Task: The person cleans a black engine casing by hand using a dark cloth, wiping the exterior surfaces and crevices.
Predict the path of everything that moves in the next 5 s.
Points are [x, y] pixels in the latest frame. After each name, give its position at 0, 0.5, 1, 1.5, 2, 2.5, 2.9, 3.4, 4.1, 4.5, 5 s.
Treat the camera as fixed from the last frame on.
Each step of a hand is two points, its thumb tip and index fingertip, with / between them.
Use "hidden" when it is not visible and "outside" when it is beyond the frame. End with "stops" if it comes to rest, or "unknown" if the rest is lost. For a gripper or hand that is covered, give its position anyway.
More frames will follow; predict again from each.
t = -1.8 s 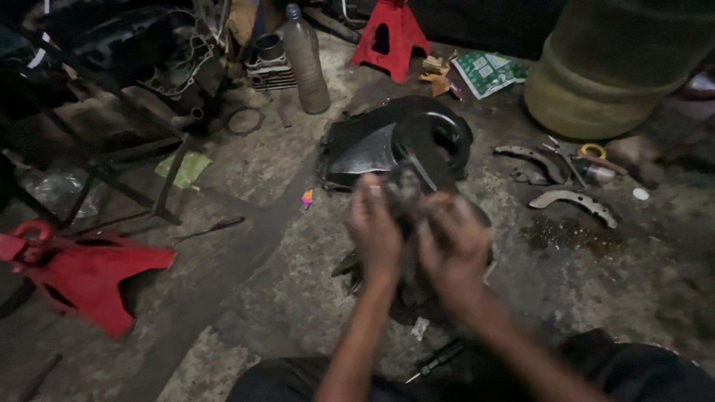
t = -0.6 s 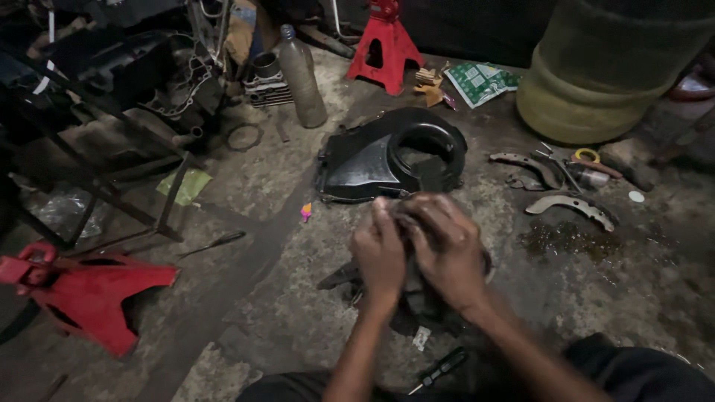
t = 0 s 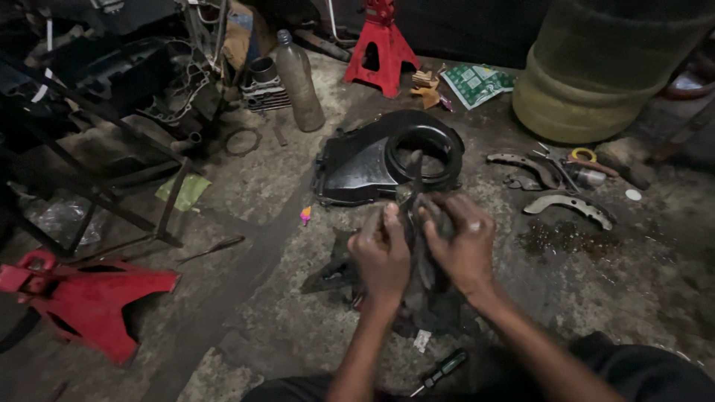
black engine casing with duct: [407, 232] [395, 230] [383, 215] [351, 210] [365, 212] [367, 217] [363, 221] [359, 218] [389, 233] [337, 207] [369, 217]
dark grey cloth: [425, 268] [413, 268] [437, 273] [424, 268] [419, 259] [412, 254] [411, 265] [427, 266] [424, 244] [394, 296] [410, 259]
left hand: [380, 209]/[388, 211] [369, 201]/[375, 216] [350, 198]/[354, 205] [293, 191]/[308, 206] [321, 191]/[337, 201] [322, 208]/[345, 210] [318, 217]/[330, 206] [316, 218]/[329, 207] [356, 219]/[362, 214] [297, 211]/[313, 207] [327, 214]/[338, 207]
right hand: [424, 216]/[427, 198] [418, 223]/[422, 202] [425, 225]/[417, 199] [415, 230]/[410, 216] [423, 227]/[417, 205] [430, 232]/[413, 205] [417, 238]/[403, 216] [429, 226]/[422, 207] [411, 229]/[413, 205] [387, 262]/[382, 246] [430, 242]/[415, 218]

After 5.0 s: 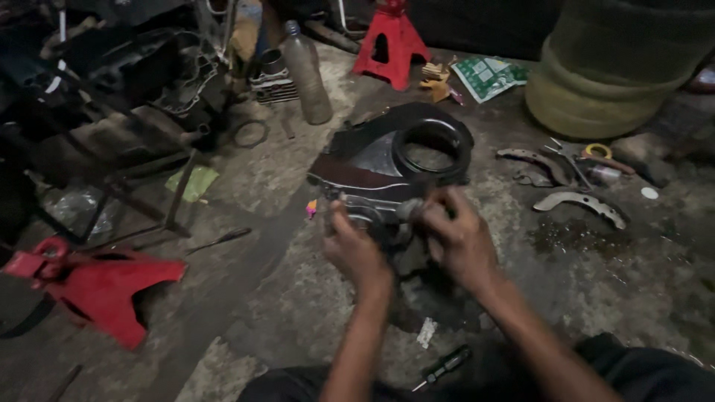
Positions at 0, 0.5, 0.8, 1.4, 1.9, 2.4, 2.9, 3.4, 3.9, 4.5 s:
black engine casing with duct: [378, 209] [386, 206] [398, 225] [359, 203] [369, 197] [393, 234] [371, 232] [405, 267] [417, 275] [417, 257]
dark grey cloth: [418, 251] [418, 253] [418, 258] [420, 263] [421, 260] [431, 272] [435, 290] [454, 259] [444, 264] [461, 247]
left hand: [336, 204]/[347, 198] [350, 192]/[356, 198] [374, 193]/[378, 200] [312, 183]/[327, 199] [323, 179]/[338, 198] [377, 201]/[370, 216] [342, 192]/[332, 217] [390, 223]/[378, 235] [415, 234]/[392, 240] [399, 226]/[386, 233]
right hand: [439, 235]/[424, 210] [429, 224]/[413, 199] [423, 226]/[410, 202] [430, 234]/[415, 213] [436, 212]/[438, 201] [426, 216]/[432, 204] [398, 252]/[388, 238] [447, 200]/[449, 193] [441, 196]/[449, 193] [484, 176]/[486, 172]

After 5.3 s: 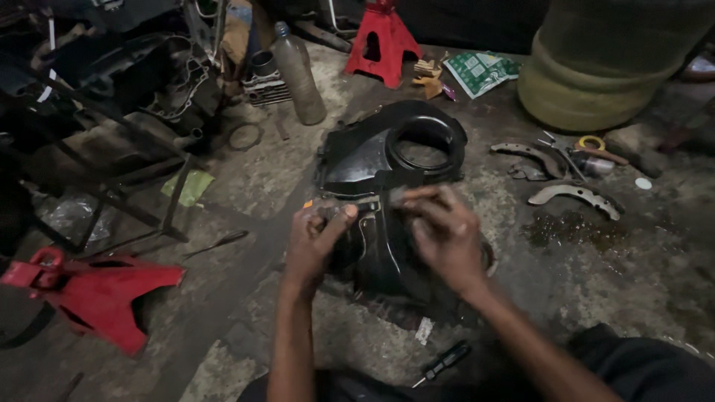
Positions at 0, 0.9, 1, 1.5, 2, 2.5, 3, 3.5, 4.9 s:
black engine casing with duct: [385, 248] [375, 225] [360, 218] [349, 210] [367, 220] [380, 215] [372, 212] [386, 206] [353, 217]
dark grey cloth: [433, 262] [432, 273] [429, 279] [424, 257] [410, 254] [402, 262] [397, 246] [414, 270] [402, 244]
left hand: [351, 210]/[346, 219] [341, 196]/[336, 215] [313, 187]/[310, 201] [282, 187]/[297, 190] [310, 193]/[332, 184] [333, 192]/[361, 186] [325, 205]/[332, 191] [345, 199]/[365, 186] [274, 224]/[302, 205]
right hand: [412, 220]/[405, 203] [403, 234]/[393, 217] [411, 247]/[394, 231] [418, 205]/[409, 193] [411, 216]/[416, 200] [394, 233]/[390, 215] [389, 238]/[382, 220] [404, 212]/[402, 191] [412, 227]/[407, 209]

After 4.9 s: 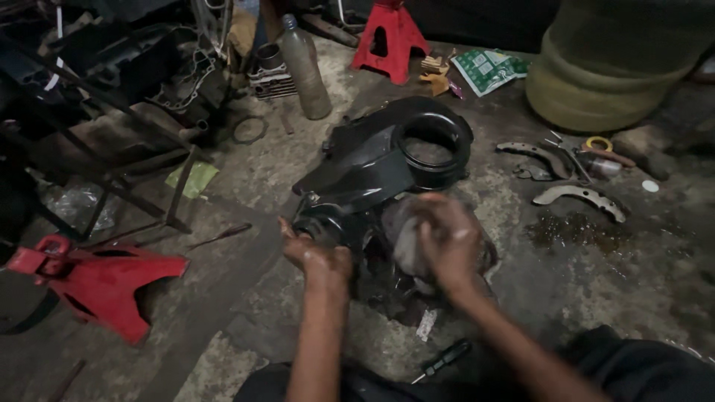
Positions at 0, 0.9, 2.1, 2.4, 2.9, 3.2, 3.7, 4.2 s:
black engine casing with duct: [360, 212] [352, 208] [373, 206] [350, 209] [351, 204] [355, 215] [355, 206] [375, 207]
dark grey cloth: [409, 240] [383, 246] [435, 271] [421, 247] [436, 261] [429, 263] [429, 257] [437, 268]
left hand: [281, 216]/[309, 198] [282, 217]/[311, 197] [300, 194]/[324, 183] [284, 202]/[309, 189] [288, 198]/[309, 181] [288, 198]/[318, 187] [295, 199]/[324, 187] [313, 190]/[337, 183]
right hand: [419, 224]/[415, 205] [390, 243]/[398, 212] [433, 201]/[425, 173] [426, 222]/[420, 198] [419, 207]/[424, 180] [425, 213]/[429, 190] [418, 215]/[405, 189] [428, 205]/[426, 185]

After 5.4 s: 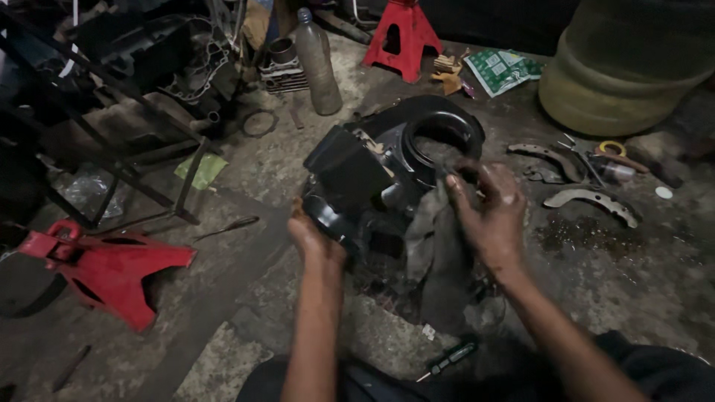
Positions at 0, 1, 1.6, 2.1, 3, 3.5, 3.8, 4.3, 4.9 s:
black engine casing with duct: [360, 203] [347, 208] [347, 196] [357, 193] [372, 189] [359, 198] [374, 193] [361, 192] [362, 196]
dark grey cloth: [438, 251] [408, 268] [412, 243] [439, 248] [426, 252] [438, 252] [427, 262] [424, 254] [407, 265]
left hand: [301, 196]/[324, 182] [273, 206]/[288, 189] [270, 201]/[291, 181] [275, 196]/[296, 174] [301, 183]/[323, 173] [295, 195]/[318, 179] [303, 186]/[325, 176] [293, 187]/[313, 178] [298, 190]/[318, 177]
right hand: [446, 193]/[448, 178] [416, 268]/[401, 250] [412, 247]/[414, 211] [448, 199]/[452, 179] [437, 211]/[445, 189] [440, 209]/[438, 185] [432, 225]/[430, 204] [430, 216]/[429, 195] [412, 246]/[410, 228]

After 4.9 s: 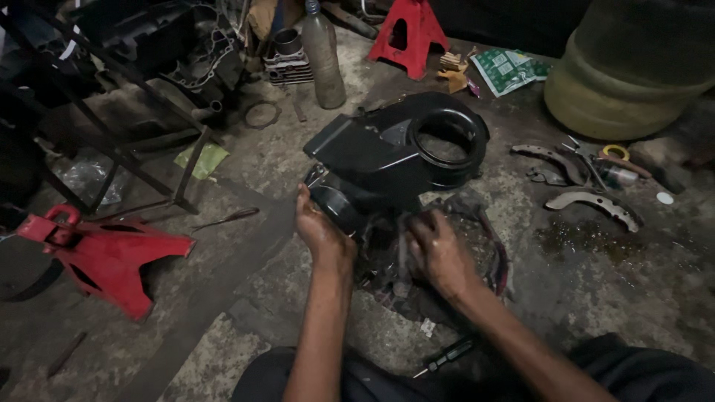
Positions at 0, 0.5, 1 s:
black engine casing with duct: [366, 192] [388, 188] [359, 193]
dark grey cloth: [409, 262] [430, 264] [413, 252]
left hand: [302, 183]/[323, 171] [320, 179]/[343, 171] [298, 192]/[320, 176]
right hand: [414, 244]/[413, 226] [445, 212]/[452, 184] [409, 248]/[411, 220]

